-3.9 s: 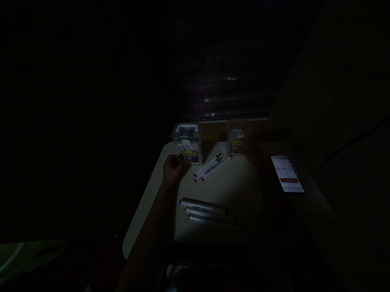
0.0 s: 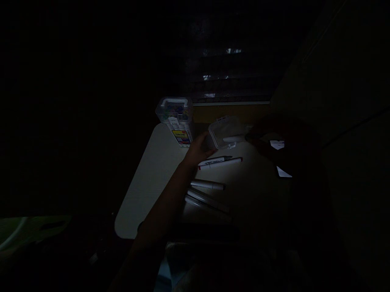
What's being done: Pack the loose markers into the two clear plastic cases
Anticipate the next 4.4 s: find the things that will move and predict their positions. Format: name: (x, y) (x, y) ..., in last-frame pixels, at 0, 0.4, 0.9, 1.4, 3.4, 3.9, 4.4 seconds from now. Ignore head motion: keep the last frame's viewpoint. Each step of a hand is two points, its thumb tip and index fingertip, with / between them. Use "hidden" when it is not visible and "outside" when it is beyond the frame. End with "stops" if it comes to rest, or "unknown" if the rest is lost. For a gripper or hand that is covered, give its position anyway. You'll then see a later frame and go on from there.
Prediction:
white marker with blue ends: (236, 139) (231, 142) (226, 143) (226, 143) (227, 142) hidden hidden
white marker with dark ends: (215, 160) (215, 160) (215, 160) (215, 160) hidden hidden (241, 137)
right hand: (249, 140)/(244, 138) (239, 143)/(237, 142) (249, 138)/(247, 141) (239, 153)/(233, 151) unknown

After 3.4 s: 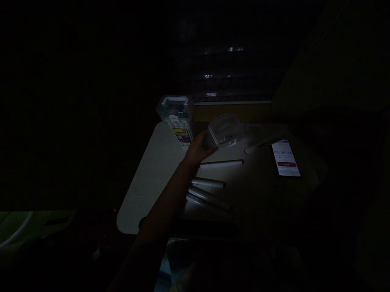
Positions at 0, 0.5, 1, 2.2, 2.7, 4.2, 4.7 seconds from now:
white marker with dark ends: hidden hidden (241, 134) (231, 139) (231, 140) hidden (231, 138)
white marker with red ends: (221, 164) (221, 164) (221, 164) (221, 164) (222, 163) (242, 135) (229, 141)

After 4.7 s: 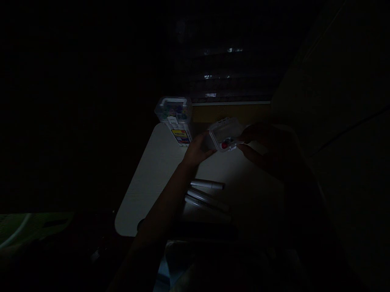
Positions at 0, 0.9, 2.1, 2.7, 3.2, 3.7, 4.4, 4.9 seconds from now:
white marker with purple ends: (205, 184) (205, 184) (211, 175) hidden hidden (237, 144) (228, 147) (228, 144)

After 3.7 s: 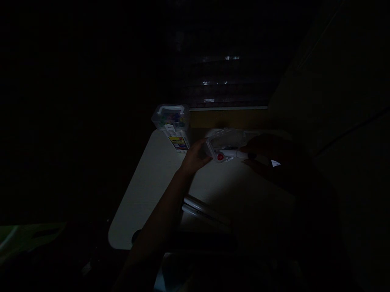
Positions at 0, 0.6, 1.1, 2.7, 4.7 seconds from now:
white marker with purple ends: (235, 153) (226, 153) (226, 151) (228, 152) (230, 158)
white marker with orange ends: (207, 210) (207, 210) (207, 210) (249, 137) (222, 155)
right hand: (246, 157)/(229, 153) (238, 170)/(235, 165) (223, 214)/(223, 203) (268, 136)/(266, 128) (215, 214)/(215, 203)

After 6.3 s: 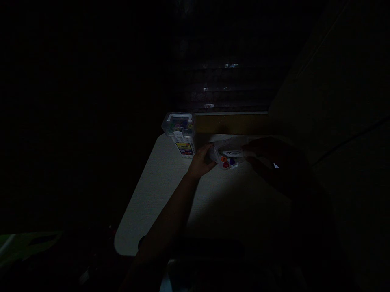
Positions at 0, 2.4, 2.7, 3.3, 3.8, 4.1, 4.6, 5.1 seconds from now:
small clear plastic marker case: (227, 154) (223, 145) (225, 149) (227, 152) stops
clear case lid with white handle: hidden hidden (252, 146) (262, 127) (238, 135) (232, 138) stops
white marker with red ends: (225, 164) (215, 149) (218, 153) (220, 156) (220, 153) hidden hidden hidden
white marker with purple ends: (232, 161) (223, 144) (226, 148) (229, 152) hidden hidden hidden hidden
white marker with orange ends: (223, 159) (215, 136) (219, 139) (221, 144) hidden hidden hidden hidden
white marker with green ends: (237, 153) (225, 134) (228, 138) (231, 145) hidden hidden hidden hidden
left hand: (218, 162)/(213, 145) (222, 164)/(216, 144) (223, 168)/(218, 147) (224, 172)/(221, 154) stops

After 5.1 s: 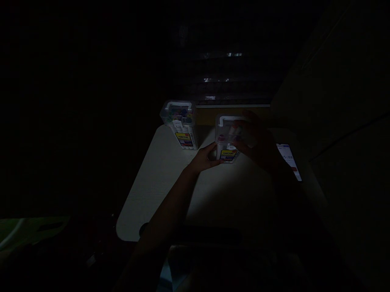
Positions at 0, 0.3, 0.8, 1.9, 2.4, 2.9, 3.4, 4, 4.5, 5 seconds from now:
right hand: (233, 143)/(233, 125) (230, 152)/(232, 125) (227, 145)/(232, 124) (226, 145)/(231, 123) (229, 146)/(229, 125) (230, 148)/(228, 124) (226, 150)/(225, 127) (230, 146)/(225, 127) stops

